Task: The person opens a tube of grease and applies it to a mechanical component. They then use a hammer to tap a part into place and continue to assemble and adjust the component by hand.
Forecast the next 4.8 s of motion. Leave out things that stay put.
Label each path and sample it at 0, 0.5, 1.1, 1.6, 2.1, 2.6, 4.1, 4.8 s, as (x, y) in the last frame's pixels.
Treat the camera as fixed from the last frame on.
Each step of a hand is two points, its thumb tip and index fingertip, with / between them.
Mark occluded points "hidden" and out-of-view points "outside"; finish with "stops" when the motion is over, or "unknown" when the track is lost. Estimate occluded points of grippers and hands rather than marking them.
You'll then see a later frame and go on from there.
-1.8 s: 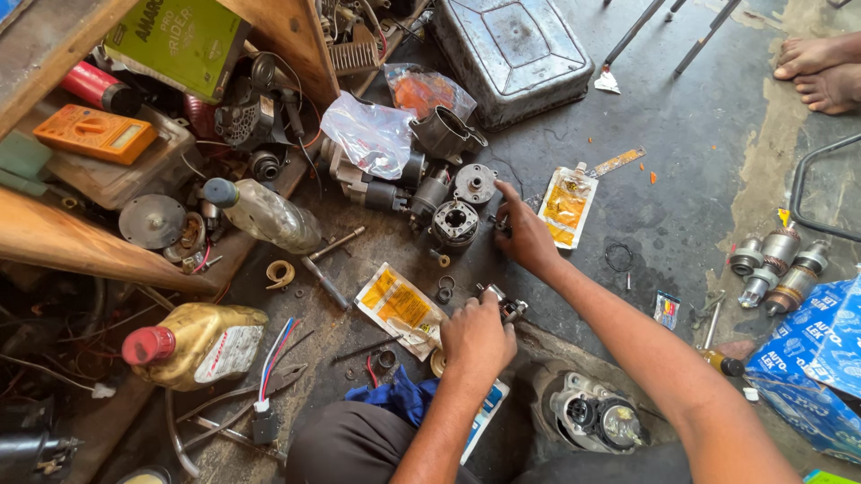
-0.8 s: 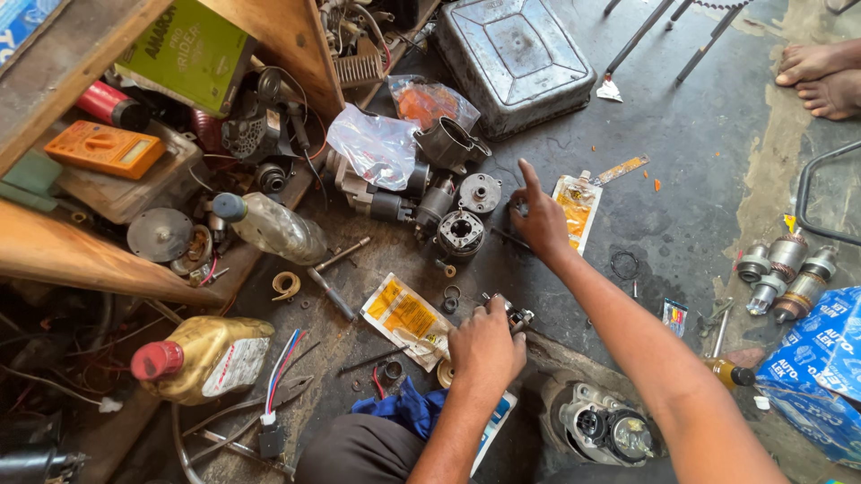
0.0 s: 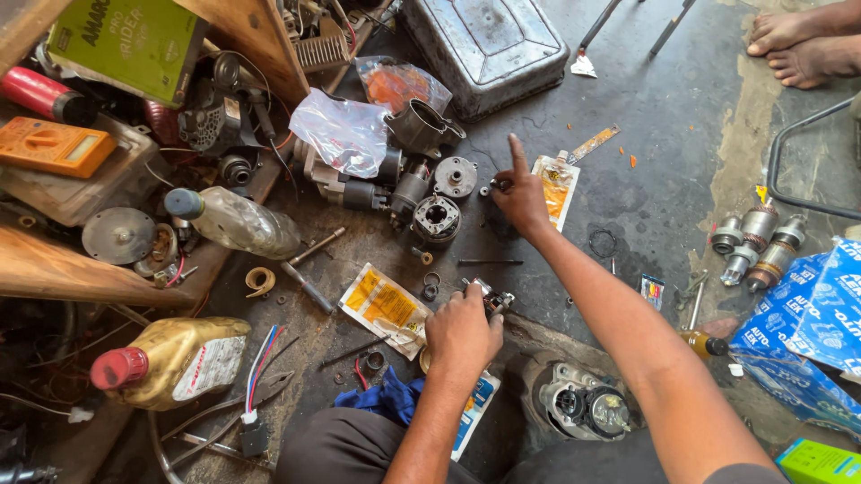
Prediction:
small metal gear: (500, 184) (489, 192) (485, 208) (493, 223) (503, 242) (568, 416) hidden hidden
left hand: (499, 319)/(474, 291) (502, 318)/(475, 289) (494, 297)/(474, 281) (498, 305)/(475, 289) (500, 274)/(489, 262) (552, 383)/(571, 379) (540, 383)/(540, 384) (566, 419)/(574, 390)
right hand: (495, 189)/(516, 133) (488, 201)/(496, 141) (473, 214)/(494, 156) (466, 226)/(461, 175) (506, 255)/(528, 188) (594, 456)/(642, 382) (628, 445)/(696, 411) (624, 441)/(687, 400)

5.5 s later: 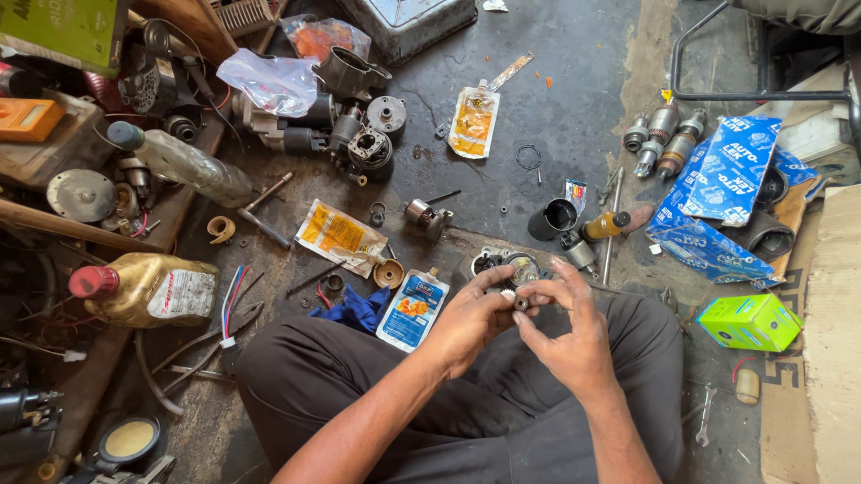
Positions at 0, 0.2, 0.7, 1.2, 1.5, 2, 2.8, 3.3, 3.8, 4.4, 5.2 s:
small metal gear: (521, 302) (537, 290) (536, 292) (545, 279) hidden hidden hidden hidden hidden hidden hidden
left hand: (508, 296)/(515, 271) (475, 263)/(475, 244) (441, 245)/(442, 229) (485, 263)/(491, 241) (527, 306)/(531, 267) (512, 289)/(501, 254) (494, 281)/(485, 249) (524, 284)/(520, 247) (521, 294)/(521, 251) stops
right hand: (519, 315)/(558, 260) (527, 298)/(580, 250) (515, 283)/(544, 232) (535, 283)/(578, 233) (535, 301)/(582, 243) (537, 264)/(594, 208) (546, 266)/(561, 208) (555, 276)/(577, 227) (540, 315)/(533, 253) (543, 319)/(532, 269) (557, 326)/(553, 279)

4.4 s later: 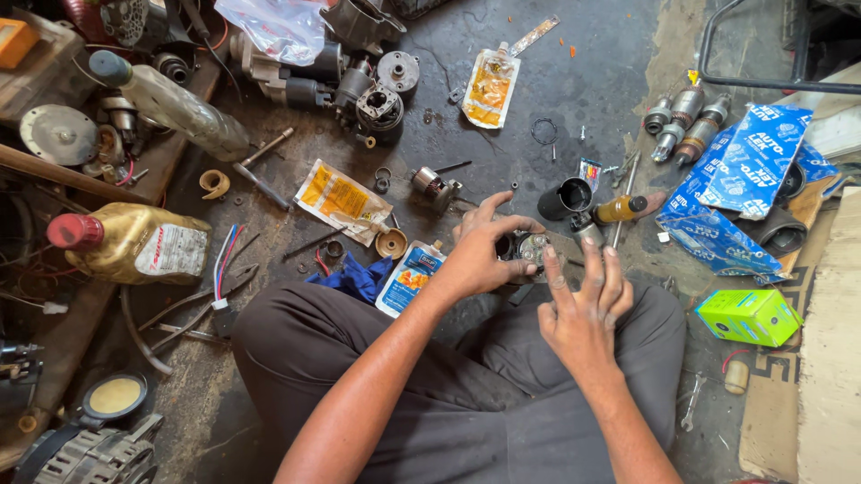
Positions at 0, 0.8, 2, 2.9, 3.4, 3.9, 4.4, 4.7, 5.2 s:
blue and white grease pouch: (410, 280) (410, 280) (410, 280) (410, 280) (482, 309) (649, 364) (601, 362) (598, 359) (587, 353)
left hand: (534, 274)/(537, 229) (530, 271)/(538, 229) (527, 268)/(528, 228) (427, 244)/(434, 239) (436, 261)/(437, 242) (559, 332)/(551, 312) (568, 347)/(561, 331) (567, 344)/(561, 332) (556, 333)/(545, 330)
right hand: (553, 300)/(548, 248) (566, 307)/(568, 259) (545, 311)/(549, 255) (470, 333)/(465, 306) (501, 337)/(505, 311) (569, 342)/(632, 283) (579, 349)/(633, 289) (571, 348)/(620, 284) (562, 334)/(569, 307)

